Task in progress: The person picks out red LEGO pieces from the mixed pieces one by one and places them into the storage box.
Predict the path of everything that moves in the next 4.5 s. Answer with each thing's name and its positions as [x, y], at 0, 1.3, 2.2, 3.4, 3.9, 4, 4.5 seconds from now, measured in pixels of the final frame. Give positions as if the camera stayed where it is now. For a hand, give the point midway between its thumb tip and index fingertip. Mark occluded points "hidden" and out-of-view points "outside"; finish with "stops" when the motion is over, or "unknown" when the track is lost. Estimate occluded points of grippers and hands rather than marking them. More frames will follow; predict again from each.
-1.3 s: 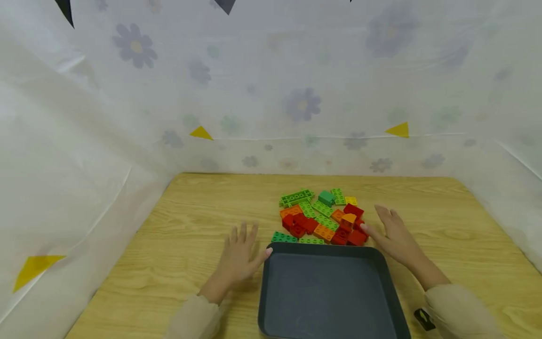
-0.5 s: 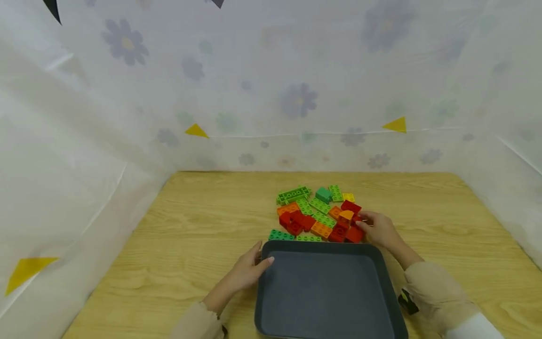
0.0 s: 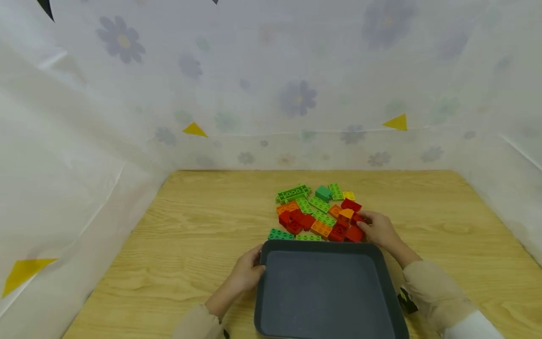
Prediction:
narrow red LEGO brick: [357, 219] [362, 220] [355, 249] [354, 266] stops
right hand: [360, 219] [366, 213] [354, 244] [351, 262] [351, 261] [352, 258] [358, 226]

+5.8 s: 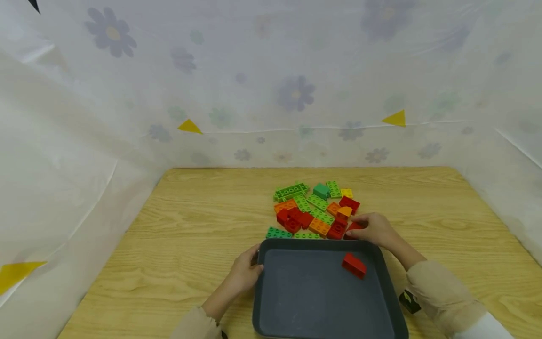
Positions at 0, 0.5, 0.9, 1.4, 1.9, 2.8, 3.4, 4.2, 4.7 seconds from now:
red rectangular LEGO brick: [355, 229] [358, 227] [357, 227] [347, 225] [335, 240] [322, 256] [317, 265] stops
right hand: [350, 227] [356, 222] [353, 221] [343, 224] [331, 237] [316, 254] [310, 263] [310, 262] [324, 233]

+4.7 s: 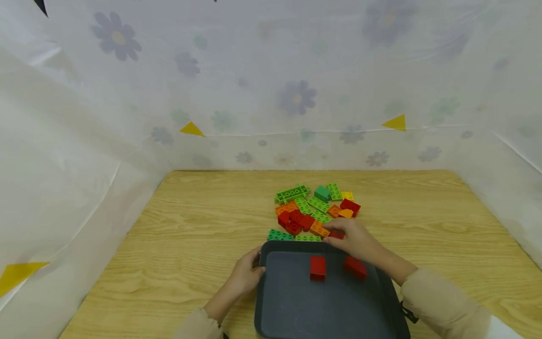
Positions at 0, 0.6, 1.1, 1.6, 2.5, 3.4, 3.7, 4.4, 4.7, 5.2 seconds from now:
long curved red LEGO brick: [337, 234] [337, 234] [338, 232] [338, 232] [343, 227] [345, 232] [344, 237] [344, 267] [344, 285] [342, 299]
right hand: [326, 235] [341, 227] [338, 230] [338, 232] [342, 226] [345, 231] [344, 236] [342, 267] [340, 284] [339, 299]

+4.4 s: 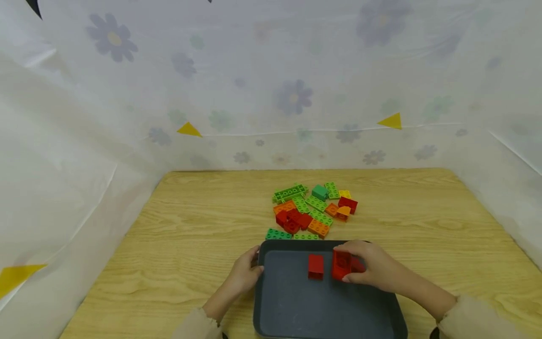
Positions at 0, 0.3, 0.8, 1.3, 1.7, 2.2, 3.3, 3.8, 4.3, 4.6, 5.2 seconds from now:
long curved red LEGO brick: [341, 265] [341, 282] [340, 296] [342, 299] stops
right hand: [340, 264] [338, 281] [336, 296] [337, 300] [337, 302] [337, 303] [361, 216] [359, 204] [357, 204] [354, 207] [366, 209]

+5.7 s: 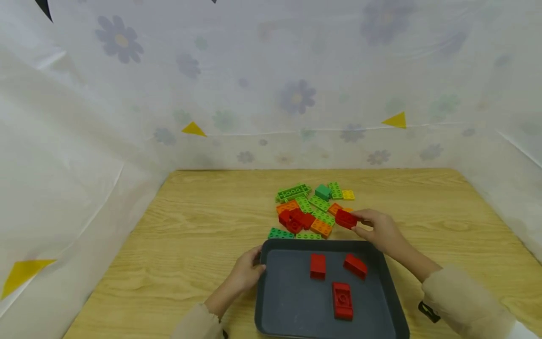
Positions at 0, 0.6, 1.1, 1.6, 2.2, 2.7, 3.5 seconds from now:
red rectangular LEGO brick: [346, 219] [319, 261] [310, 287] stops
right hand: [355, 223] [327, 262] [317, 288] [317, 292] [318, 293] [317, 279] [306, 217]

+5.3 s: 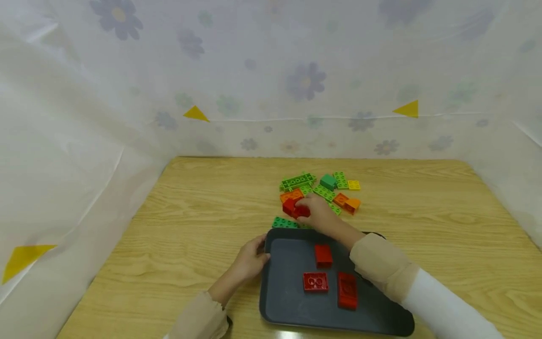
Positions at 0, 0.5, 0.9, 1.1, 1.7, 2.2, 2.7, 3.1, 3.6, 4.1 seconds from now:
red square LEGO brick: [302, 213] [298, 220] [296, 230] [296, 242] [298, 252] stops
right hand: [298, 213] [295, 221] [293, 232] [294, 244] [295, 253] [297, 257] [296, 253] [304, 220] [311, 206] [309, 210]

